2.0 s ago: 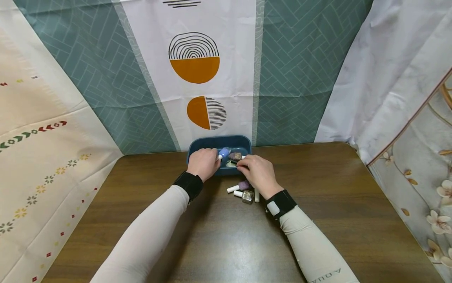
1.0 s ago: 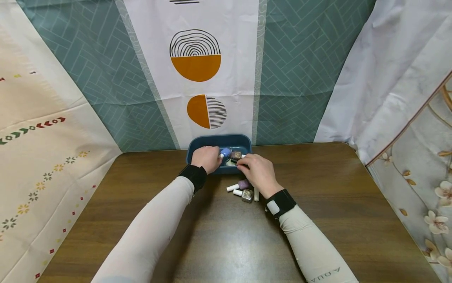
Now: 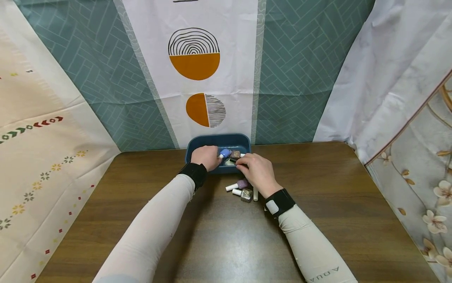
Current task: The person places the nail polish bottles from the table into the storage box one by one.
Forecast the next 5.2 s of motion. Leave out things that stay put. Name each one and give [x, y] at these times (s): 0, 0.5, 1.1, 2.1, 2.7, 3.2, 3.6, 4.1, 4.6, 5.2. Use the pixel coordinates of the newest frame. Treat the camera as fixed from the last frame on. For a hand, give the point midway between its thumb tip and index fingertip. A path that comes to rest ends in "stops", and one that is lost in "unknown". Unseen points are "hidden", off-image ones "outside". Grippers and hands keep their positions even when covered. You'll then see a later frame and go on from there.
left hand: [215, 159] [215, 161] [216, 161] [215, 159] [218, 163] [222, 173] [222, 180] [223, 186] [223, 188] [225, 191]

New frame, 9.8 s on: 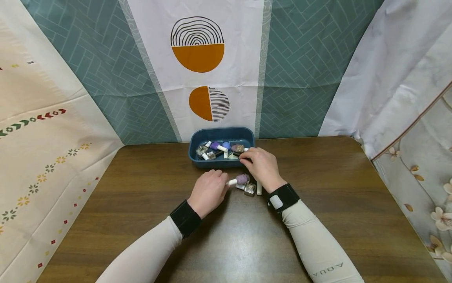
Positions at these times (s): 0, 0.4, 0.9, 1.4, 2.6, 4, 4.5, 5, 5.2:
mauve nail polish bottle: [239, 180] [238, 180] [236, 178] [235, 172] [228, 158] [223, 151] stops
left hand: [225, 185] [224, 185] [221, 184] [219, 179] [213, 163] [210, 153] stops

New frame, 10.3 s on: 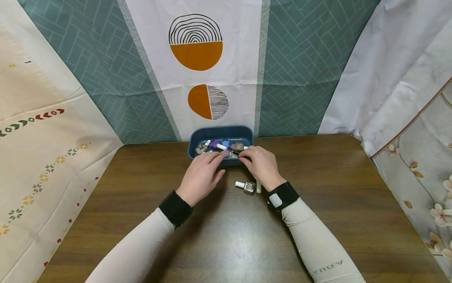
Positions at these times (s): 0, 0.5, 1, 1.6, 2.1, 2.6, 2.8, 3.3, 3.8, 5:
left hand: [223, 163] [226, 174] [229, 180] [233, 187] [237, 187] [237, 187] [237, 188] [238, 188] [237, 189] [232, 186]

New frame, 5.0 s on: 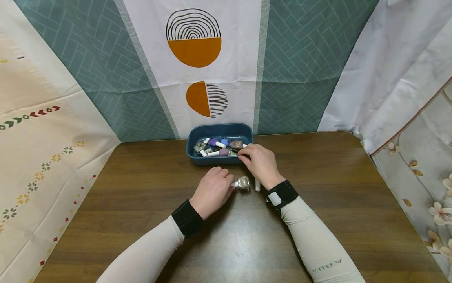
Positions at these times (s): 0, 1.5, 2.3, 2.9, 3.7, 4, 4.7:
square glitter nail polish bottle: [242, 183] [231, 166] [228, 155] [225, 147] [222, 142] stops
left hand: [231, 184] [220, 171] [218, 158] [215, 151] [212, 146] stops

